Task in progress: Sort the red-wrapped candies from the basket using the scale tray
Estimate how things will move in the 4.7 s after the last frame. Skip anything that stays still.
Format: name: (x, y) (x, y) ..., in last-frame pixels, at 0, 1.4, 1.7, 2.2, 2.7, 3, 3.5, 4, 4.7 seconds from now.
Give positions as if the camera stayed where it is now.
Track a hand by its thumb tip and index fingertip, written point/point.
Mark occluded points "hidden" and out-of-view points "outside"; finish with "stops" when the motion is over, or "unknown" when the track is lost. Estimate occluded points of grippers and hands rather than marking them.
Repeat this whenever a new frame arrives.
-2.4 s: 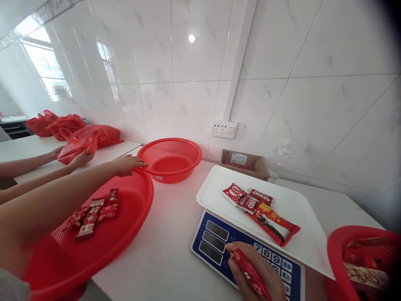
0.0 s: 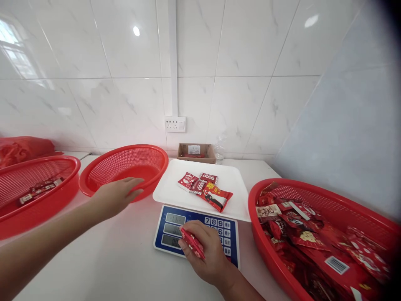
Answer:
red floral candy packet: (192, 242) (204, 219) (204, 219) (204, 219) (204, 219) (203, 219) (204, 219) (203, 220) (217, 205)
dark red packet with white lettering: (209, 177) (209, 177) (209, 177) (209, 177) (201, 172) (176, 172) (137, 173) stops
large red and yellow snack packet: (215, 196) (215, 196) (215, 196) (215, 196) (215, 196) (215, 196) (223, 196) (173, 169) (136, 185)
left hand: (142, 189)/(144, 184) (197, 196)/(211, 187) (181, 178)/(191, 171) (176, 167)/(177, 160) (200, 175)/(204, 171) (168, 163)/(169, 158) (227, 204)/(228, 187) (182, 163)/(175, 165) (188, 187)/(192, 176)
right hand: (182, 240)/(179, 233) (197, 215)/(195, 212) (197, 216)/(196, 212) (196, 216)/(195, 213) (195, 216)/(195, 213) (196, 216)/(195, 214) (196, 216)/(196, 213) (197, 216)/(195, 214) (204, 203)/(208, 200)

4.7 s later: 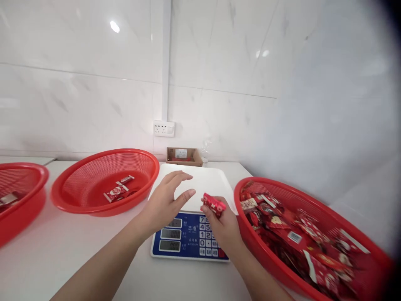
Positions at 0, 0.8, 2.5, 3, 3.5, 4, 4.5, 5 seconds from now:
red floral candy packet: (214, 204) (177, 188) (187, 186) (186, 180) (191, 173) stops
left hand: (192, 190)/(192, 179) (176, 177)/(178, 188) (164, 199)/(169, 199) unknown
right hand: (203, 204)/(204, 201) (176, 194)/(179, 200) (196, 180)/(202, 188) (193, 186)/(188, 182) (213, 183)/(210, 171) (253, 208)/(250, 200) (253, 215)/(249, 206) (248, 210)/(246, 208)

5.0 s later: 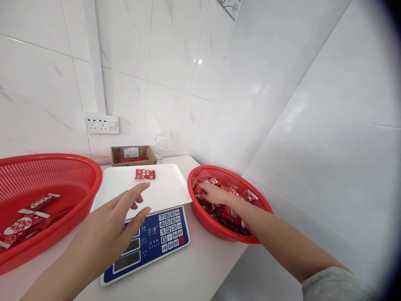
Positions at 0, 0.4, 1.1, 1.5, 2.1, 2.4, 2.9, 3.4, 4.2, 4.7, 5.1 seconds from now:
small orange-red candy: hidden hidden hidden hidden hidden hidden (203, 190) (186, 187) (141, 179) (139, 164) (134, 180)
red and white patterned candy packet: hidden hidden hidden hidden hidden hidden hidden (204, 192) (157, 180) (150, 189) (147, 192)
left hand: (145, 205)/(144, 184) (146, 204)/(146, 184) (136, 199)/(137, 180) (134, 207)/(142, 190) (133, 206)/(139, 189) (137, 208)/(142, 192) (139, 208)/(144, 193) (140, 211)/(146, 196) (139, 224)/(147, 204) (138, 225)/(146, 205) (137, 226)/(147, 207)
right hand: (199, 195)/(198, 194) (203, 176)/(209, 182) (155, 185)/(158, 189) (160, 186)/(152, 182) (184, 177)/(180, 177) (202, 204)/(196, 197) (209, 194)/(206, 192) (199, 194)/(201, 195) (152, 186)/(158, 186) (147, 172)/(147, 174) (151, 184)/(153, 187)

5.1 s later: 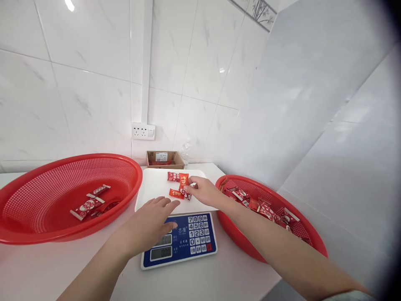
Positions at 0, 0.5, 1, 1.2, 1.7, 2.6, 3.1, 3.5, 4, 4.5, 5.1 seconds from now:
small orange-red candy: (184, 180) (181, 176) (181, 178) (184, 194) (189, 194) stops
red and white patterned candy packet: (186, 192) (172, 183) stops
right hand: (184, 186)/(186, 189) (179, 183)/(178, 184) (182, 185)/(186, 189) (187, 193)/(195, 198) (191, 193)/(186, 190) (169, 195)/(167, 180) (186, 181)/(183, 175) (224, 194)/(225, 196) (224, 206)/(225, 206) unknown

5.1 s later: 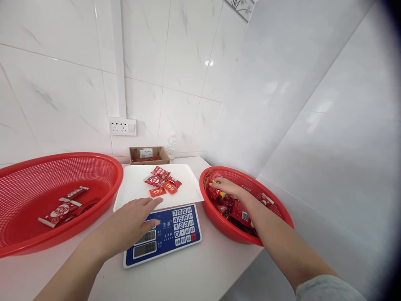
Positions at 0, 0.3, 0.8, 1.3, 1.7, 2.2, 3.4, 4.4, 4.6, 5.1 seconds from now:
small yellow candy: (215, 182) (218, 189) (219, 187) (213, 177) (187, 172) (223, 196) (223, 196) hidden hidden hidden
red candy packet with round white mark: hidden hidden hidden hidden hidden hidden (214, 181) (168, 189) (177, 169) (180, 176)
left hand: (158, 218)/(162, 200) (158, 218)/(162, 200) (158, 218)/(162, 200) (157, 218)/(162, 201) (156, 219)/(162, 201) (156, 219)/(162, 201) (156, 219)/(161, 201) (165, 195)/(160, 210) (156, 188)/(157, 193) (145, 182)/(146, 186)
right hand: (210, 184)/(213, 187) (210, 180)/(213, 185) (212, 179)/(213, 182) (211, 171)/(210, 175) (187, 176)/(182, 170) (208, 189)/(211, 189) (208, 182)/(211, 184) (167, 195)/(169, 198) (177, 170)/(181, 176) (179, 173)/(182, 172)

